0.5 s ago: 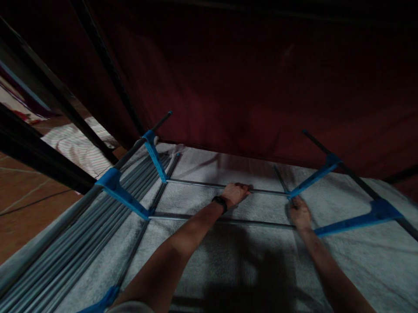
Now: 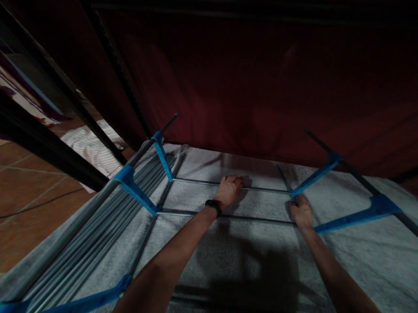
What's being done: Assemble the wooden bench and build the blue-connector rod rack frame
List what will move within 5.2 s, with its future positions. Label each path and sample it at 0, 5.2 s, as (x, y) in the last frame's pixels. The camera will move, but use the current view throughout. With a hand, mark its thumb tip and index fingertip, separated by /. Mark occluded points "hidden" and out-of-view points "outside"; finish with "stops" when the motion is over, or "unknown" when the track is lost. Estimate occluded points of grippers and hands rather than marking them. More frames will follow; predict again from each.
left hand: (242, 185)/(242, 185) (176, 181)/(176, 182)
right hand: (291, 202)/(292, 195) (202, 183)/(207, 186)

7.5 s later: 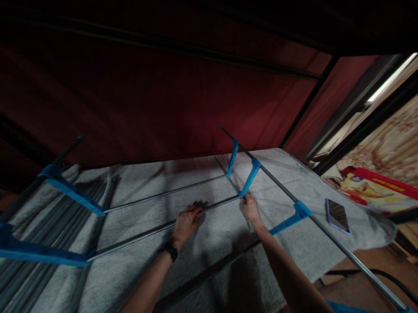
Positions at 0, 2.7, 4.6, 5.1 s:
metal rod rack frame with blue connectors: (182, 228) (181, 239) (189, 246) (190, 247)
left hand: (199, 214)/(203, 211) outside unknown
right hand: (244, 201)/(240, 194) (200, 287)/(201, 285) (391, 277)/(360, 249) (382, 273)/(355, 247)

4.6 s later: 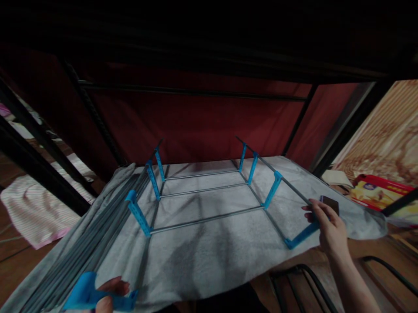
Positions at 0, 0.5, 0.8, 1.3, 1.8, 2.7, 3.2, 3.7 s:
right hand: (315, 205)/(310, 201) (311, 204)/(307, 200) (307, 219)/(312, 207) (287, 241)/(287, 239) (283, 243)/(280, 239) (288, 243)/(284, 241) unknown

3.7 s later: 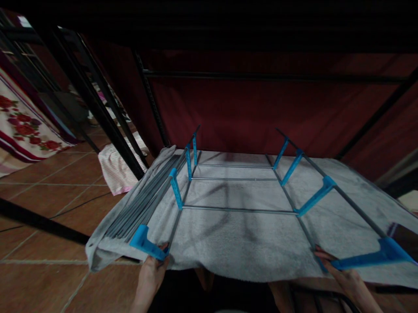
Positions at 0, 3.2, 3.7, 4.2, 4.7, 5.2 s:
right hand: (326, 263)/(319, 259) (317, 260)/(313, 246) stops

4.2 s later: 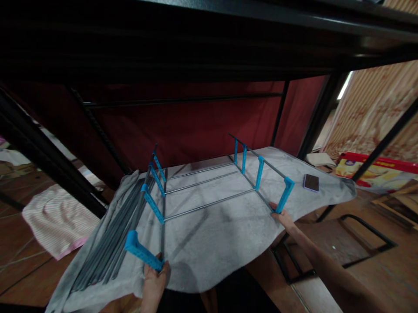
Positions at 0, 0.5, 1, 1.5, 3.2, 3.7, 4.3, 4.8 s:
left hand: (166, 263)/(162, 258) (165, 263)/(162, 257) (166, 262)/(162, 257) (165, 263)/(162, 258) (203, 228)/(205, 226) (209, 208)/(213, 206) stops
right hand: (273, 215)/(268, 206) (273, 215)/(270, 207) (273, 215)/(269, 207) (274, 217)/(269, 209) (263, 220)/(261, 211) (255, 190)/(256, 190) stops

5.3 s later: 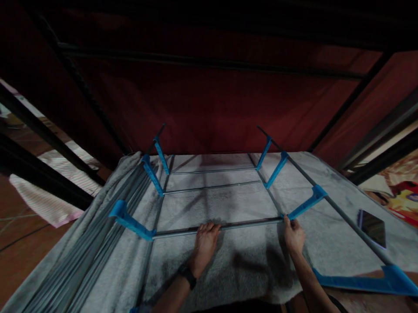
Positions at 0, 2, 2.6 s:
left hand: (218, 232)/(221, 227) (214, 173)/(215, 173) (212, 173)/(211, 173)

